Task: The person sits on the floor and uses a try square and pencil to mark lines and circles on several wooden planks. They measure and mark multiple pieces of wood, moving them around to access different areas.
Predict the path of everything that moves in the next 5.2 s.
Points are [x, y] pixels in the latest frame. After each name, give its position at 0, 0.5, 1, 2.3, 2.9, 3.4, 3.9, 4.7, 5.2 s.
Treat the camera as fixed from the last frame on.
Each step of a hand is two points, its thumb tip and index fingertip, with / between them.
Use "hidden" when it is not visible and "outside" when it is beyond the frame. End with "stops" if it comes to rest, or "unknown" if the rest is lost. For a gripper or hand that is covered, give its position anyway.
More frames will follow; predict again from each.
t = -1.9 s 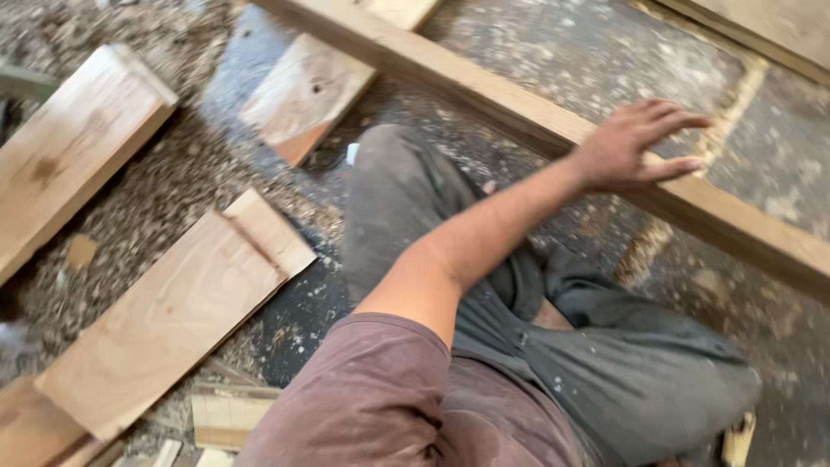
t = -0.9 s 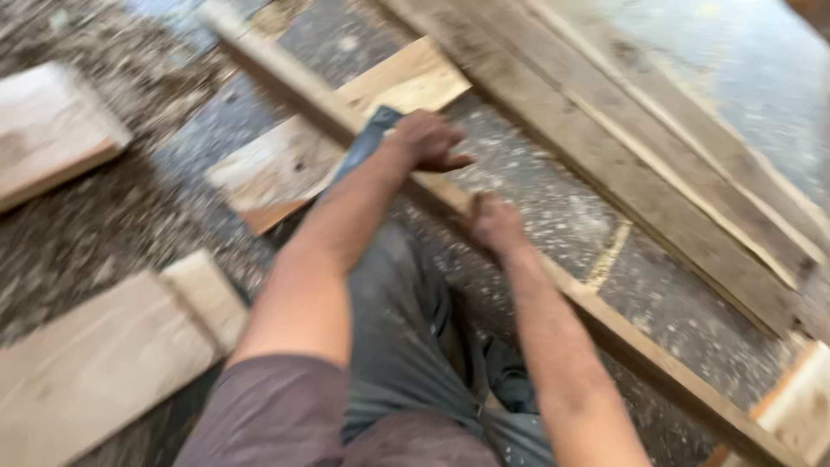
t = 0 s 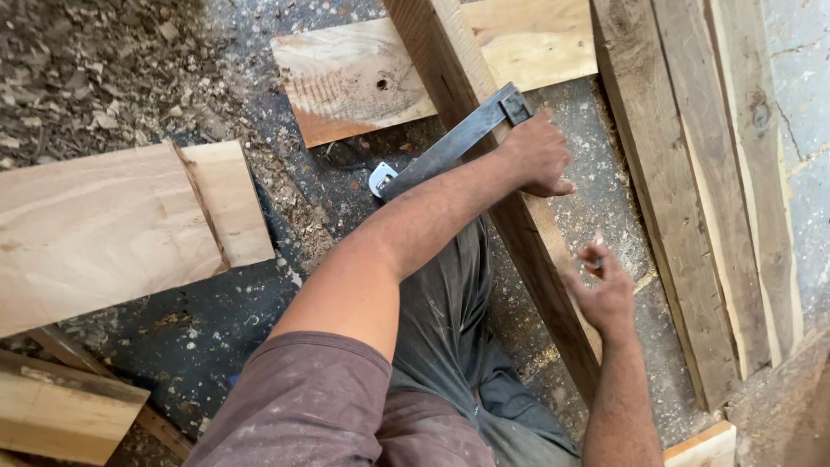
long dark wooden plank: [534, 246] [533, 247] [540, 252] [538, 260] [541, 254] [544, 257] [537, 259] [535, 247] [546, 272]
metal try square: [464, 135] [460, 131] [460, 130] [456, 134] [454, 127] [456, 123] [448, 127] [453, 120] [467, 139]
pencil: [597, 243] [560, 116] [539, 72] [540, 79] [516, 70] [506, 60] [486, 81] [620, 95] [597, 292]
left hand: [567, 197]/[525, 175] [565, 199]/[557, 164] [550, 194]/[534, 164] [550, 203]/[533, 162] [552, 196]/[525, 158] [553, 197]/[531, 156] [555, 197]/[541, 149] [558, 191]/[531, 156] [564, 220]/[553, 175]
right hand: [569, 269]/[588, 247] [568, 120]/[563, 114] [543, 73]/[542, 64] [557, 67]/[554, 64] [529, 66]/[526, 58] [518, 57]/[515, 56] [502, 68]/[501, 65] [621, 126]/[606, 125] [555, 293]/[589, 303]

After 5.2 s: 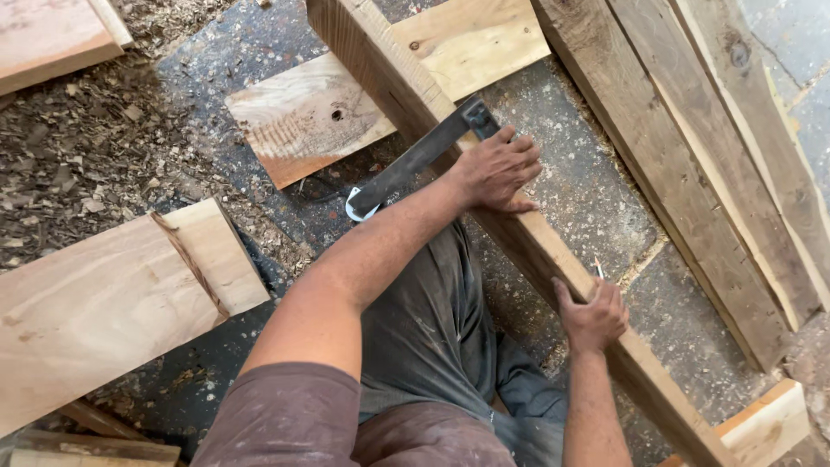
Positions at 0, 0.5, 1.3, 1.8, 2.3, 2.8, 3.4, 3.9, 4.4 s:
long dark wooden plank: [545, 259] [546, 257] [533, 248] [495, 247] [518, 188] [500, 188] [510, 187] [501, 178] [497, 183]
metal try square: [428, 148] [433, 133] [437, 119] [420, 125] [415, 132] [408, 148] [411, 142] [408, 124] [399, 130]
pencil: [599, 270] [589, 258] [576, 242] [587, 230] [598, 215] [443, 68] [472, 38] [487, 68] [448, 74]
left hand: [540, 206]/[521, 164] [531, 159]/[517, 138] [504, 154]/[495, 141] [491, 158]/[490, 143] [497, 148]/[491, 135] [492, 141]/[494, 139] [497, 144]/[491, 133] [487, 147]/[488, 123] [483, 148]/[485, 130]
right hand: [556, 280]/[595, 283] [556, 245]/[574, 248] [560, 257]/[565, 259] [557, 298]/[569, 298] [589, 227]/[589, 226] [439, 62]/[436, 68] [479, 28]/[479, 39] [495, 73]/[488, 69] [455, 76]/[452, 74]

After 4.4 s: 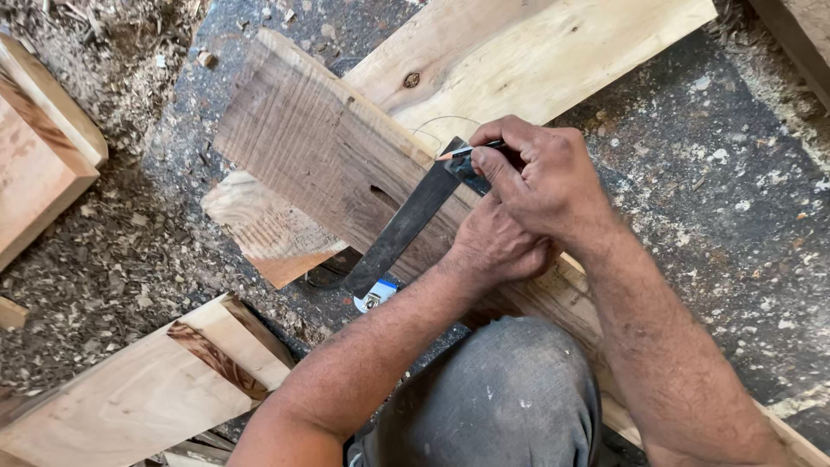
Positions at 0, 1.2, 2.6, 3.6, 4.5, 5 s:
long dark wooden plank: [564, 298] [567, 298] [597, 323] outside [519, 307] [521, 309]
metal try square: [415, 213] [410, 238] [432, 202] [426, 266] [325, 199] [330, 208]
pencil: [467, 150] [373, 226] hidden [634, 334] [642, 337] [655, 342]
left hand: [549, 231]/[557, 196] [572, 214]/[566, 195] [570, 217]/[559, 191] [528, 288]/[533, 278] [459, 221]/[450, 194] [457, 225]/[451, 202]
right hand: [478, 156]/[476, 145] [386, 225]/[381, 215] [450, 142]/[462, 134] [595, 362]/[614, 358] [620, 364]/[630, 355] [634, 363]/[646, 357]

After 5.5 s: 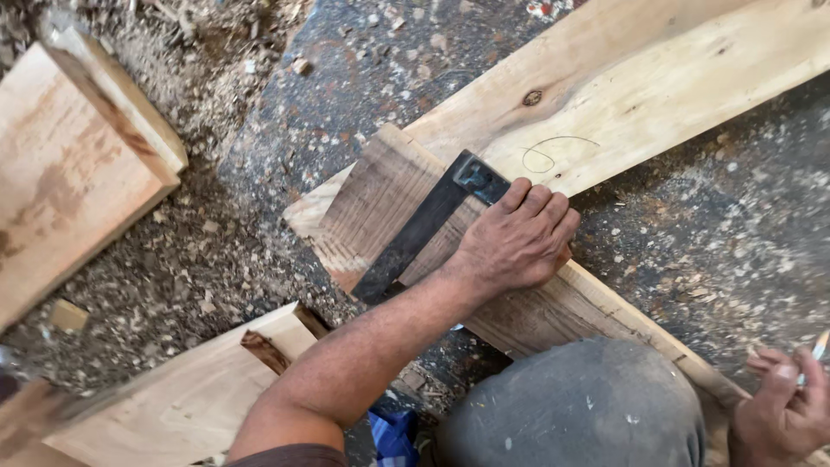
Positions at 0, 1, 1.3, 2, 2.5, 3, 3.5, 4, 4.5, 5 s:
long dark wooden plank: [603, 318] [580, 315] [587, 317] [592, 326] [617, 327] [595, 312] [588, 323] [563, 310] [530, 336] [590, 306]
metal try square: [425, 218] [430, 224] [422, 230] [431, 216] [432, 203] [383, 194] [385, 190] [381, 209] [360, 226] [385, 208]
pencil: [817, 350] hidden hidden [666, 227] [651, 276] [671, 288] [624, 245] hidden hidden hidden
left hand: [565, 240]/[556, 215] [585, 219]/[580, 194] [585, 222]/[574, 199] [585, 253]/[560, 216] [553, 245]/[552, 197] [517, 216]/[514, 191] [524, 209]/[520, 181] [549, 188]/[547, 148] [454, 173]/[519, 149] [554, 187]/[544, 155]
right hand: [779, 372]/[785, 351] [397, 227]/[398, 215] [409, 219]/[409, 213] [690, 248]/[669, 240] [652, 300]/[650, 288] [664, 292]/[668, 277] [644, 258]/[634, 242] [353, 220]/[353, 212] [360, 205]/[366, 205] [345, 204]/[361, 212]

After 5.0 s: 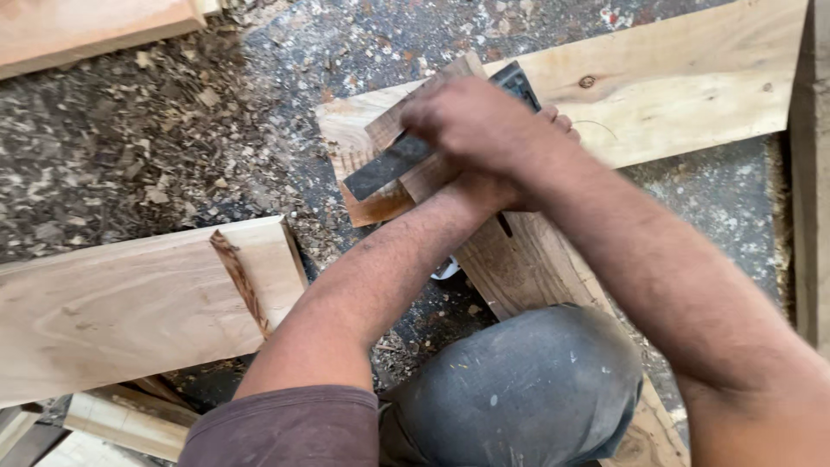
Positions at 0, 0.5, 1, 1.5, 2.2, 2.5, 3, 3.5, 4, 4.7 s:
long dark wooden plank: [571, 279] [574, 280] [588, 304] [582, 311] [626, 413] [659, 428] [642, 392] [644, 385] [645, 390] [690, 437]
metal try square: [405, 153] [453, 132] [490, 187] [494, 192] [453, 245] [485, 248] [511, 273] [515, 277] [522, 273] [551, 249]
pencil: hidden [698, 184] [627, 326] [630, 332] [648, 349] [657, 357] [673, 372] [666, 375] [675, 369] [763, 297]
left hand: [569, 174]/[569, 145] [571, 191]/[556, 168] [590, 255]/[602, 213] [588, 255]/[575, 222] [542, 285]/[569, 270] [594, 326]/[623, 303] [626, 350]/[639, 326] [612, 359]/[650, 343] [646, 364]/[641, 332] [721, 325]/[708, 293]
right hand: [422, 116]/[427, 132] [699, 211]/[685, 217] [611, 343]/[610, 340] [606, 345]/[614, 344] [562, 376]/[589, 358] [591, 411]/[618, 377] [623, 432]/[650, 374] [614, 435]/[645, 376] [624, 432]/[652, 371] [814, 350]/[801, 314]

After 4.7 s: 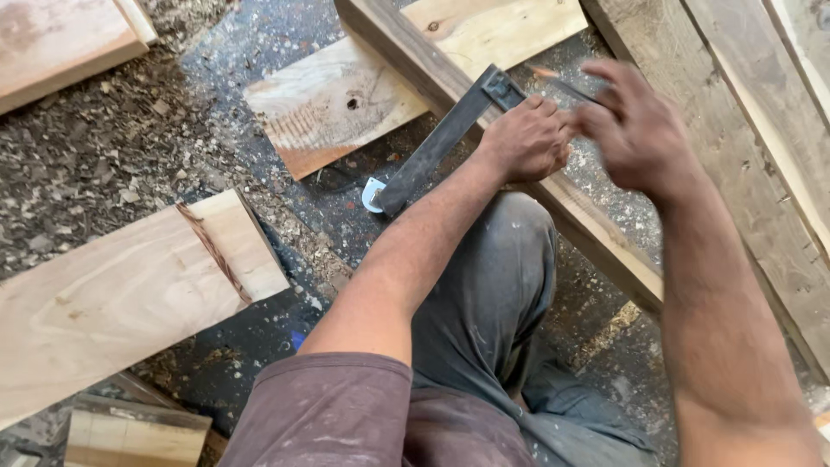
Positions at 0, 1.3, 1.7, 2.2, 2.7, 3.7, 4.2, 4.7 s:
long dark wooden plank: [597, 240] [610, 246] [598, 244] [598, 284] [565, 235] [560, 222] [576, 211] [552, 182]
metal try square: [444, 134] [451, 129] [439, 137] [419, 180] [344, 117] [355, 88] [379, 59] [380, 64]
pencil: [568, 87] [601, 55] [598, 158] [596, 237] [597, 248] [611, 231] [635, 139] outside
left hand: [572, 137]/[561, 124] [574, 135]/[557, 133] [567, 169]/[551, 141] [508, 220]/[528, 194] [466, 158]/[448, 128] [487, 116]/[469, 92] [510, 82]/[486, 65] [510, 83]/[490, 61]
right hand: [608, 103]/[597, 90] [625, 52]/[608, 62] [596, 266]/[616, 241] [567, 285]/[576, 272] [564, 288]/[583, 255] [596, 286]/[612, 240] [659, 146]/[641, 138] outside

